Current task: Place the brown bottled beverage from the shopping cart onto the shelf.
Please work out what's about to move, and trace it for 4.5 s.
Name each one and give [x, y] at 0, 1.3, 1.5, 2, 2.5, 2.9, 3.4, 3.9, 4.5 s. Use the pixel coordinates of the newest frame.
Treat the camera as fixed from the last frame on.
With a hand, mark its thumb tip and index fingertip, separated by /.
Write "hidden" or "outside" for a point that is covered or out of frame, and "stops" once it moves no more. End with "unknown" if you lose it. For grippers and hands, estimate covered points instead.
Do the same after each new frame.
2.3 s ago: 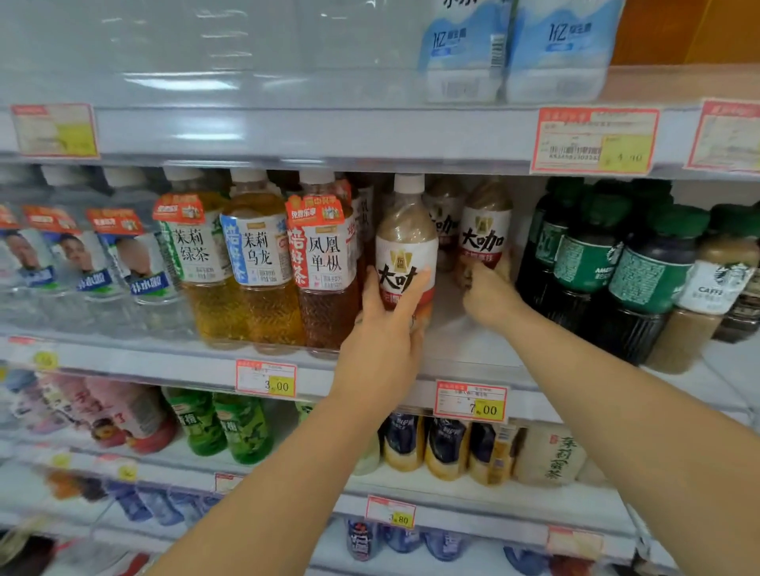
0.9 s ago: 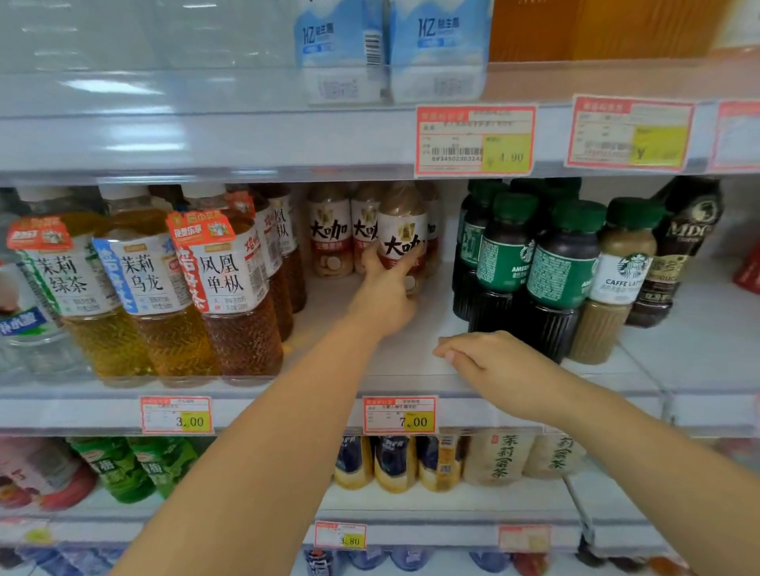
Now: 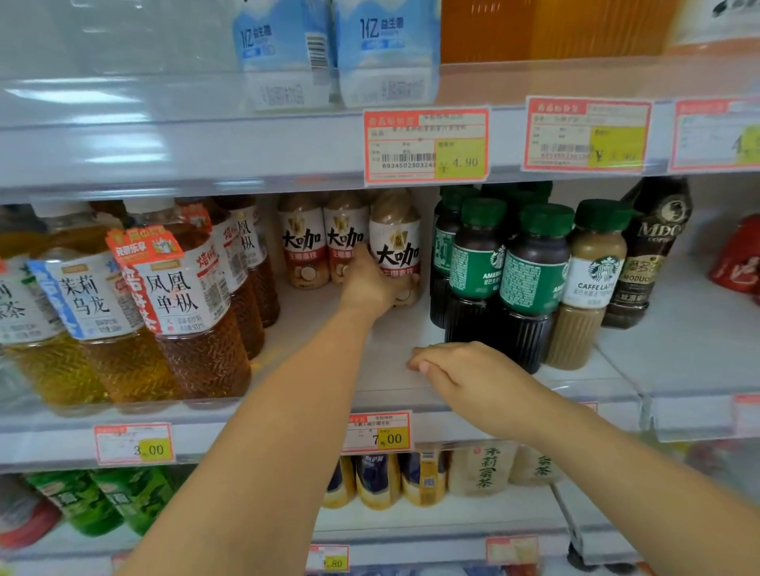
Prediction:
brown latte bottle with white cap: hidden outside outside outside outside outside outside [304, 393] [313, 311]
brown latte bottle with white cap: hidden outside outside outside outside outside outside [416, 382] [397, 293]
left hand: [416, 277]/[377, 250] outside outside outside outside outside outside [350, 498]/[263, 402] [349, 353]/[280, 272]
right hand: [420, 358]/[407, 365] outside outside outside outside outside outside/[299, 546] [402, 427]/[379, 404] [351, 371]/[386, 306]

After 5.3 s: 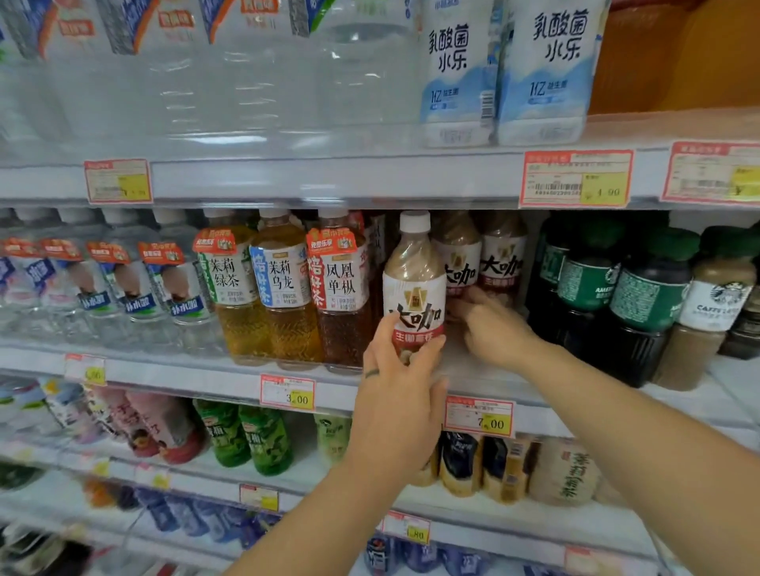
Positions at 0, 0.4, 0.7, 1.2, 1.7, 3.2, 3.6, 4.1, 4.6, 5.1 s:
brown latte bottle with white cap: [414, 293] [410, 272] [407, 259] stops
brown latte bottle with white cap: hidden hidden hidden hidden hidden outside outside outside [598, 371] [518, 317]
brown latte bottle with white cap: hidden hidden hidden hidden hidden outside outside outside [452, 372] [445, 326]
left hand: [440, 377]/[447, 329] [437, 343]/[431, 295] [434, 319]/[427, 272] [441, 324]/[443, 295] outside outside outside outside [478, 379]/[463, 346] [453, 297]/[448, 278]
right hand: [469, 327]/[438, 298] [473, 342]/[454, 318] [478, 352]/[460, 337] [486, 336]/[471, 330] outside outside outside outside [557, 450]/[653, 377] [480, 344]/[544, 294]

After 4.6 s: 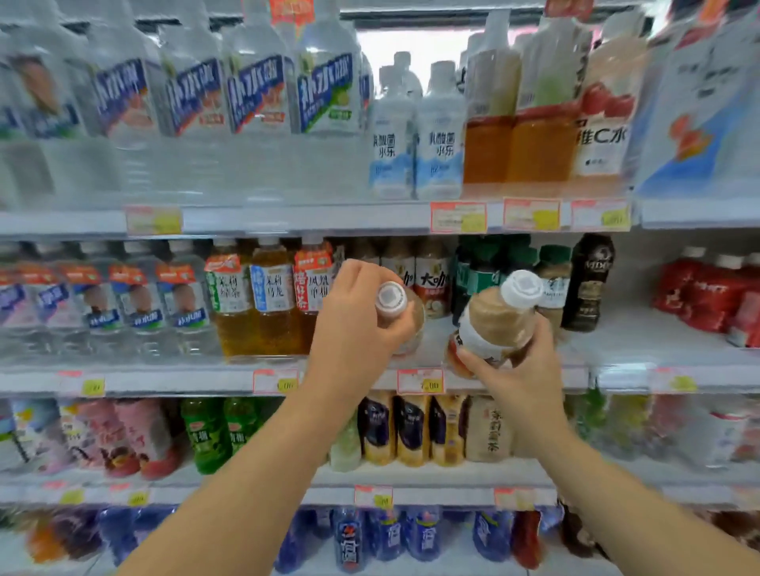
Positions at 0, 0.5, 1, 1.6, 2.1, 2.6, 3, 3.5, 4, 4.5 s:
brown latte bottle with white cap: [490, 329] [444, 307] [441, 306] [441, 300] [435, 295] [439, 279] stops
brown latte bottle with white cap: [399, 323] [394, 304] [395, 288] [398, 292] [396, 290] [401, 282] stops
left hand: [411, 308]/[402, 288] [397, 282]/[393, 268] [398, 245]/[389, 232] [418, 315]/[378, 273] [399, 305]/[383, 277] [398, 302]/[392, 268] [263, 570]/[273, 554] outside outside outside
right hand: [457, 353]/[503, 311] [416, 315]/[453, 281] [419, 315]/[453, 276] [439, 330]/[429, 304] [431, 322]/[423, 293] [420, 338]/[412, 318] outside/[326, 574] outside outside outside

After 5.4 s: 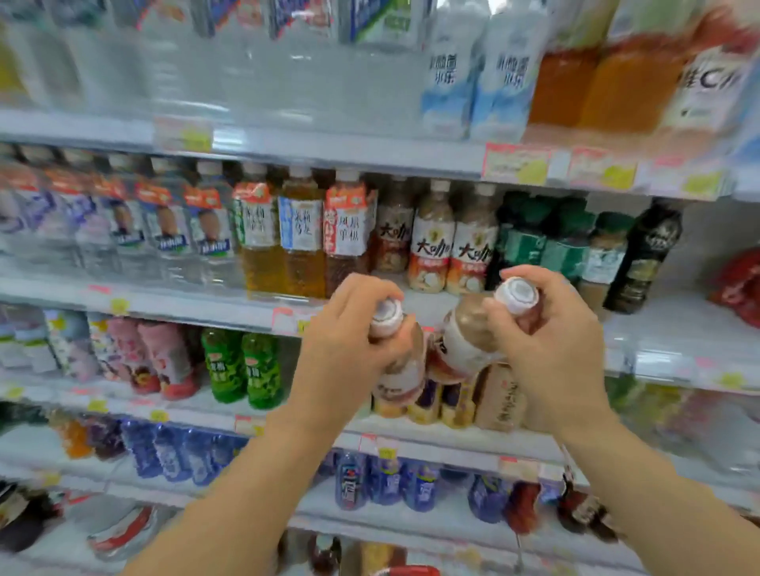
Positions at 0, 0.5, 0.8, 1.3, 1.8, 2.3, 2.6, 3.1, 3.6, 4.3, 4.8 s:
brown latte bottle with white cap: [398, 360] [435, 245] [414, 248] [418, 237] [410, 237] [399, 231] [395, 229] [395, 226] hidden hidden hidden
brown latte bottle with white cap: [473, 335] [504, 250] [487, 259] [470, 255] [469, 257] [479, 260] [478, 262] [423, 256] [394, 243] hidden hidden
left hand: [405, 314]/[391, 298] [452, 218]/[437, 212] [428, 211]/[424, 193] [438, 227]/[412, 171] [429, 283]/[399, 232] [423, 283]/[419, 243] [419, 272]/[413, 235] [384, 297]/[395, 289] [361, 306]/[372, 297] outside outside
right hand: [487, 301]/[499, 277] [513, 223]/[525, 198] [499, 214]/[507, 190] [472, 209]/[483, 189] [444, 262]/[498, 212] [451, 283]/[503, 232] [457, 287]/[497, 235] [412, 279]/[437, 236] [376, 273]/[409, 233] outside/[301, 575] outside

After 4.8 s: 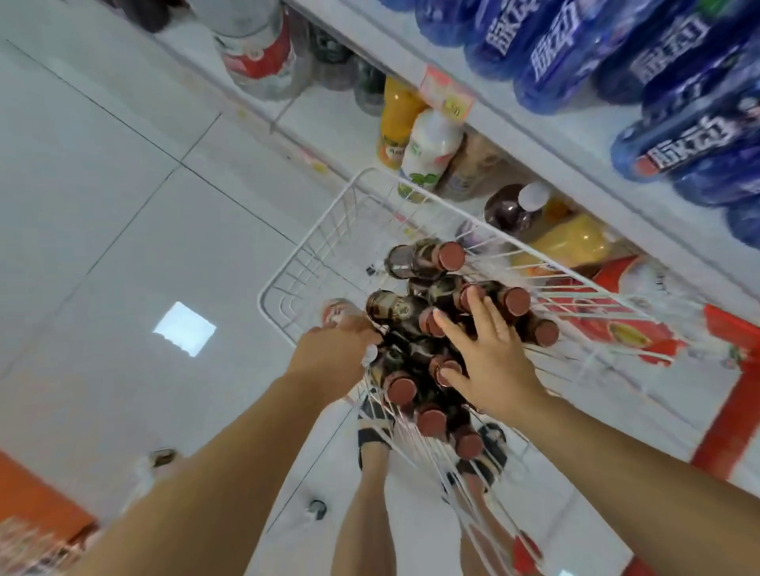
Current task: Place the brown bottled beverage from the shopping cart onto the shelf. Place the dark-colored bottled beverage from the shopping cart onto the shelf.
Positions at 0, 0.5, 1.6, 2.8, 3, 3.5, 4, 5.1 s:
brown latte bottle with white cap: [348, 325] [366, 311] hidden hidden hidden hidden hidden hidden
dark bottle with copper cap: [403, 312] [403, 312] [403, 312] [403, 312] [403, 312] [403, 312] [403, 312] [569, 304]
dark bottle with copper cap: [480, 333] [480, 333] [480, 333] [480, 333] [480, 333] [480, 333] [467, 338] [733, 349]
left hand: [357, 356]/[377, 334] [390, 320]/[392, 315] unknown
right hand: [439, 364]/[436, 305] [468, 363]/[454, 321] unknown

